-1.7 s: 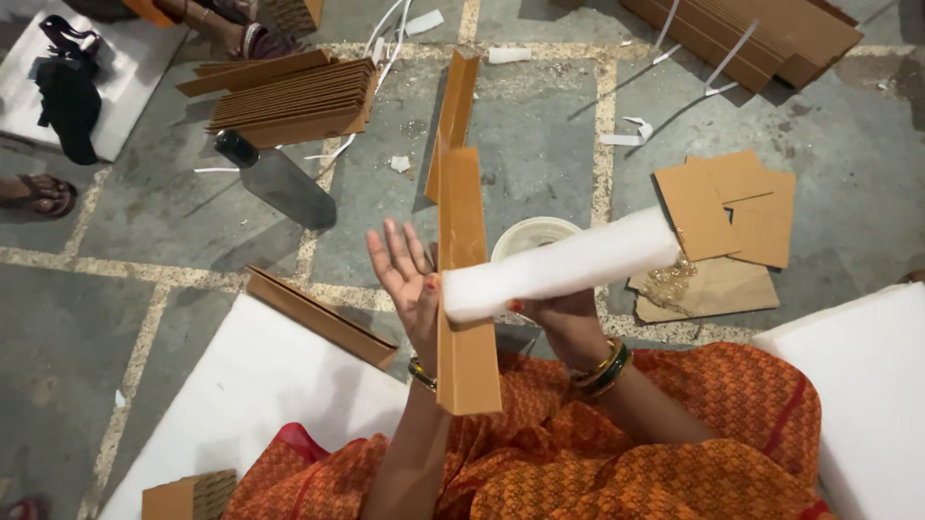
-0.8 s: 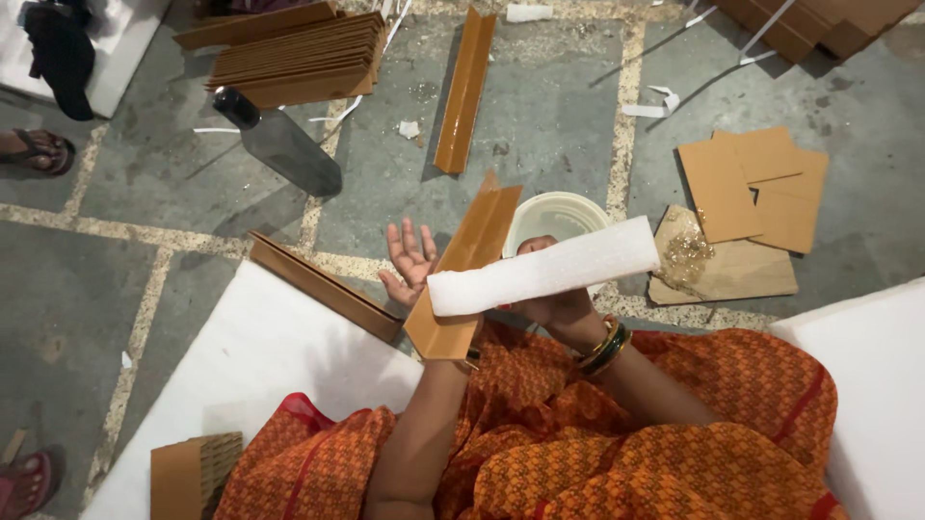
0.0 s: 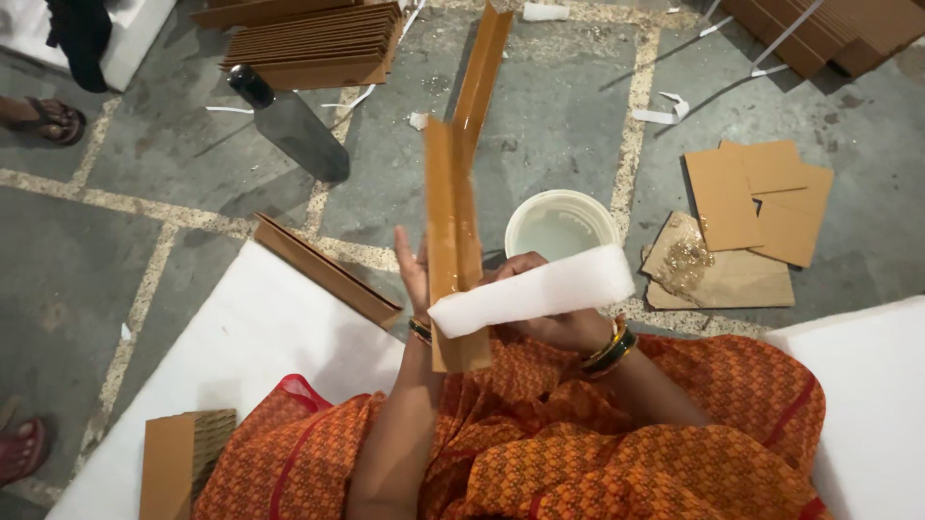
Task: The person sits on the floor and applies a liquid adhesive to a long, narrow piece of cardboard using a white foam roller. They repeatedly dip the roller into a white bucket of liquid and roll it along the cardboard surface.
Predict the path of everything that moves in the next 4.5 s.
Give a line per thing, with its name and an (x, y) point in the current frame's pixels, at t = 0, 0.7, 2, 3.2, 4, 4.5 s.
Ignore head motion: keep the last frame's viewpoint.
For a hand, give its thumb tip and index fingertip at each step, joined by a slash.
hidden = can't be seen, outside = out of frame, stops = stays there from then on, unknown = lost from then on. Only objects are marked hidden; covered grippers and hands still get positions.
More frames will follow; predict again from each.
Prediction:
long brown cardboard angle strip: (454, 243) (409, 151) (502, 161) (351, 168) (526, 177) (438, 165)
white foam applicator stick: (535, 292) (572, 311) (574, 337) (540, 367) (605, 335) (525, 367)
left hand: (396, 231)/(451, 220) (407, 218)/(481, 203) (501, 242)/(509, 212) (349, 206)/(371, 169) (516, 251)/(519, 218) (428, 213)/(438, 189)
right hand: (510, 318)/(503, 281) (523, 278)/(523, 259) (536, 279)/(544, 243) (529, 325)/(502, 299) (559, 274)/(570, 246) (506, 322)/(491, 301)

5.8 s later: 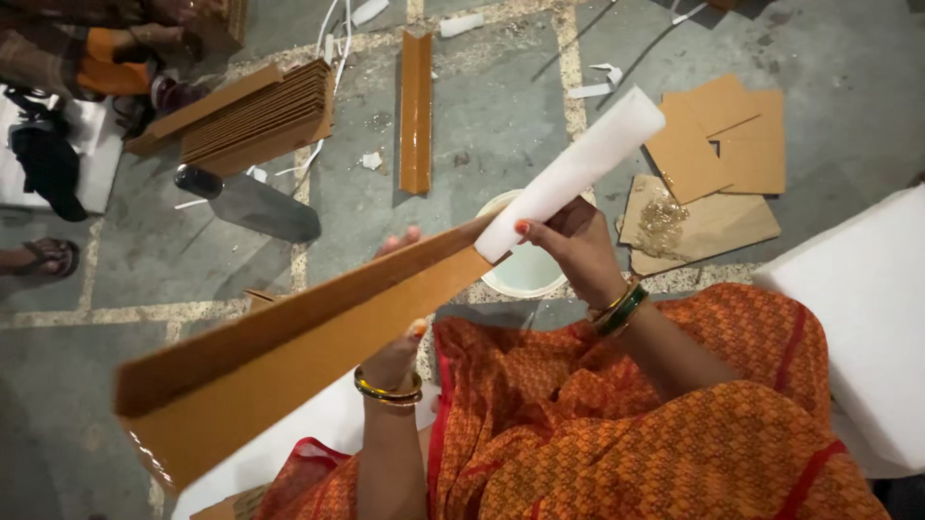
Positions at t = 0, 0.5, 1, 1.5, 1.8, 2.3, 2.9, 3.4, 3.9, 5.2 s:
long brown cardboard angle strip: (325, 332) (449, 348) (482, 349) (478, 362) (469, 350) (440, 335) (449, 340) (443, 336) (444, 320) (450, 280)
white foam applicator stick: (571, 173) (584, 180) (576, 198) (576, 138) (590, 112) (638, 101) (581, 159) (606, 108) (583, 121) (575, 240)
left hand: (425, 328)/(392, 244) (476, 298)/(431, 228) (491, 297)/(473, 262) (461, 324)/(455, 266) (459, 321)/(453, 257) (490, 305)/(448, 294) (472, 325)/(442, 296) (436, 323)/(400, 266) (487, 283)/(449, 264) (469, 265)/(441, 235)
right hand: (522, 226)/(526, 206) (513, 269)/(517, 229) (496, 293)/(503, 252) (511, 220)/(536, 183) (535, 192)/(557, 162) (557, 185)/(577, 151) (516, 259)/(526, 222) (547, 183)/(568, 147) (518, 198)/(544, 168) (491, 370)/(487, 337)

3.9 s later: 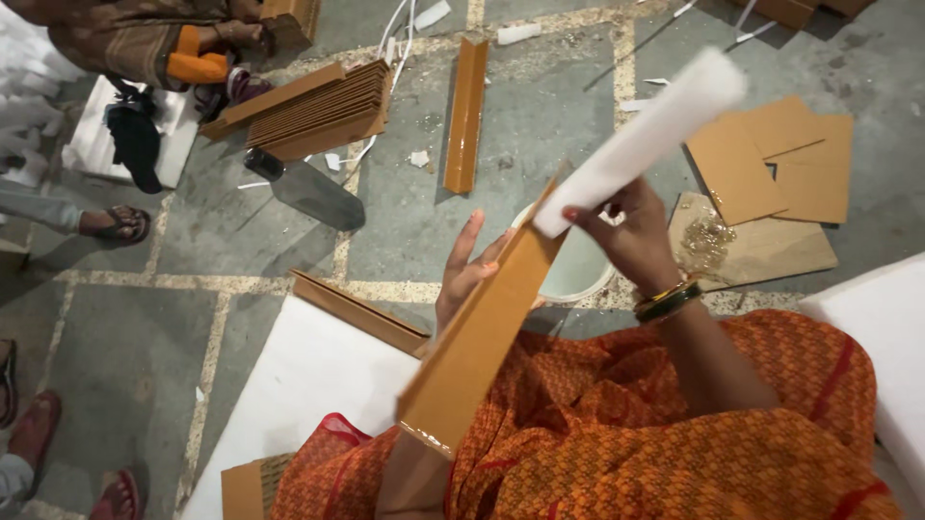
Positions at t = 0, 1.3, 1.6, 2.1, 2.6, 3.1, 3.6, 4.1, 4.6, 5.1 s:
long brown cardboard angle strip: (484, 321) (493, 282) (500, 300) (513, 325) (512, 343) (512, 350) (512, 344) (509, 346) (447, 319) (359, 225)
white foam applicator stick: (639, 142) (624, 253) (611, 216) (628, 147) (643, 130) (663, 129) (672, 122) (671, 127) (674, 115) (676, 58)
left hand: (528, 289)/(495, 266) (513, 270)/(490, 237) (515, 277)/(500, 249) (533, 302)/(525, 273) (528, 309)/(521, 285) (527, 326)/(526, 300) (521, 334)/(529, 310) (522, 337)/(529, 307) (488, 307)/(447, 266) (411, 201)/(396, 179)
right hand: (565, 212)/(594, 184) (528, 371)/(526, 339) (516, 304)/(519, 288) (547, 237)/(569, 204) (569, 210)/(593, 174) (584, 206)/(611, 171) (594, 199)/(615, 173) (595, 198)/(619, 177) (613, 175)/(635, 149) (615, 105)/(628, 87)

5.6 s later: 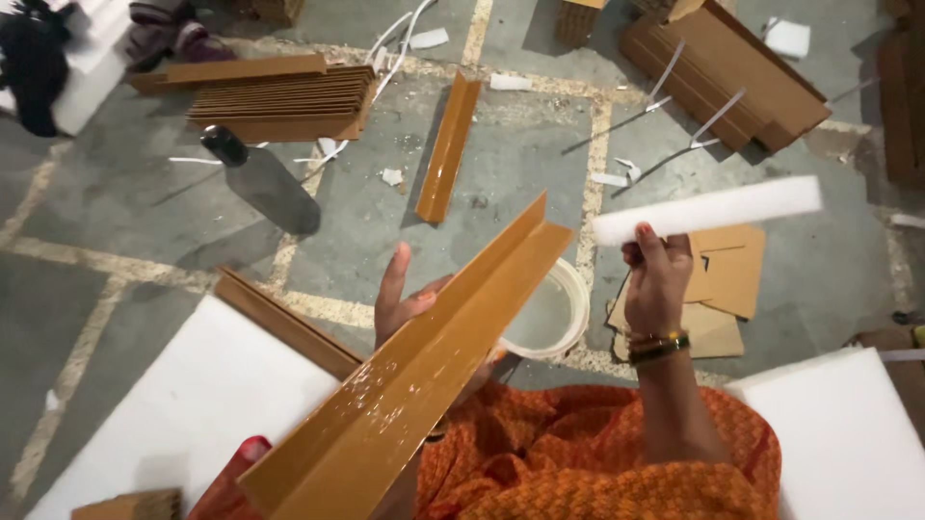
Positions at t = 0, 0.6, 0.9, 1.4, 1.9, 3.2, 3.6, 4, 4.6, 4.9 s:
long brown cardboard angle strip: (426, 354) (433, 381) (435, 374) (420, 397) (460, 404) (438, 367) (483, 356) (500, 355) (512, 333) (512, 333)
white foam applicator stick: (708, 211) (687, 227) (692, 244) (751, 240) (770, 229) hidden (696, 146) (659, 196) (675, 150) (706, 138)
left hand: (499, 325)/(469, 291) (538, 369)/(496, 310) (527, 380)/(471, 310) (519, 365)/(465, 334) (530, 355)/(505, 326) (499, 315)/(468, 293) (526, 330)/(494, 294) (523, 322)/(518, 296) (547, 340)/(517, 304) (550, 335)/(514, 300)
right hand: (646, 226)/(653, 218) (623, 242)/(630, 235) (642, 253)/(661, 243) (674, 240)/(695, 234) (677, 250)/(692, 233) unknown

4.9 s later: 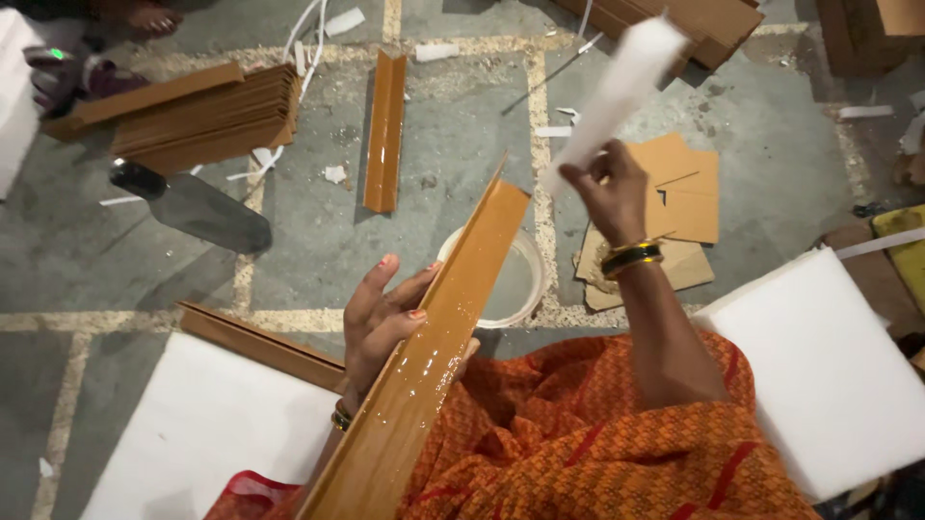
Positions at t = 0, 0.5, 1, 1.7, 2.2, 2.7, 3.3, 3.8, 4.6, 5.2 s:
long brown cardboard angle strip: (434, 347) (422, 368) (423, 394) (417, 378) (409, 377) (439, 382) (440, 369) (495, 372) (476, 403) (447, 362)
white foam applicator stick: (617, 98) (586, 16) outside outside (615, 32) (673, 130) (670, 129) (612, 143) (608, 137) (690, 173)
left hand: (477, 338)/(426, 314) (474, 325)/(437, 304) (474, 353)/(413, 327) (468, 345)/(404, 319) (458, 338)/(393, 312) (479, 338)/(428, 315) (485, 333)/(431, 314) (517, 349)/(503, 337) (537, 369)/(500, 341) (500, 343)/(441, 308)

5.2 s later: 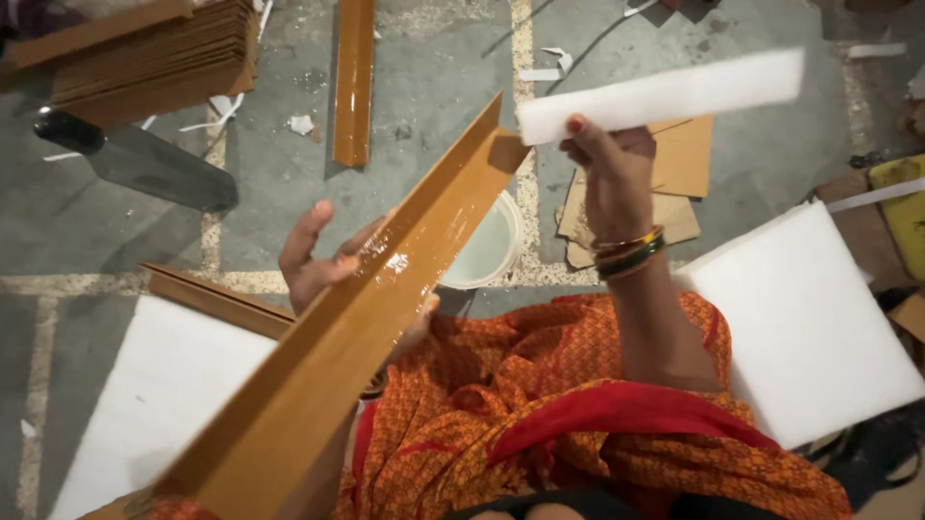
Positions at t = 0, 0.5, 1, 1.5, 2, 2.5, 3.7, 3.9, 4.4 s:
long brown cardboard angle strip: (376, 303) (409, 329) (393, 328) (368, 299) (408, 308) (395, 285) (374, 251) (374, 257) (392, 258)
white foam applicator stick: (662, 95) (618, 139) (605, 153) (661, 101) (613, 131) (557, 187) (538, 322) (542, 338) (525, 234)
left hand: (438, 283)/(363, 247) (478, 319)/(419, 297) (459, 297)/(387, 279) (420, 280)/(387, 278) (459, 284)/(392, 274) (448, 253)/(404, 227) (402, 221)/(351, 202) (400, 224)/(344, 203) (407, 228)/(365, 205)
right hand: (578, 119)/(581, 109) (533, 149)/(574, 115) (515, 158)/(539, 132) (597, 110)/(609, 98) (532, 141)/(556, 120) (465, 238)/(478, 203) (453, 370)/(448, 312) (447, 388)/(447, 326) (453, 280)/(458, 233)

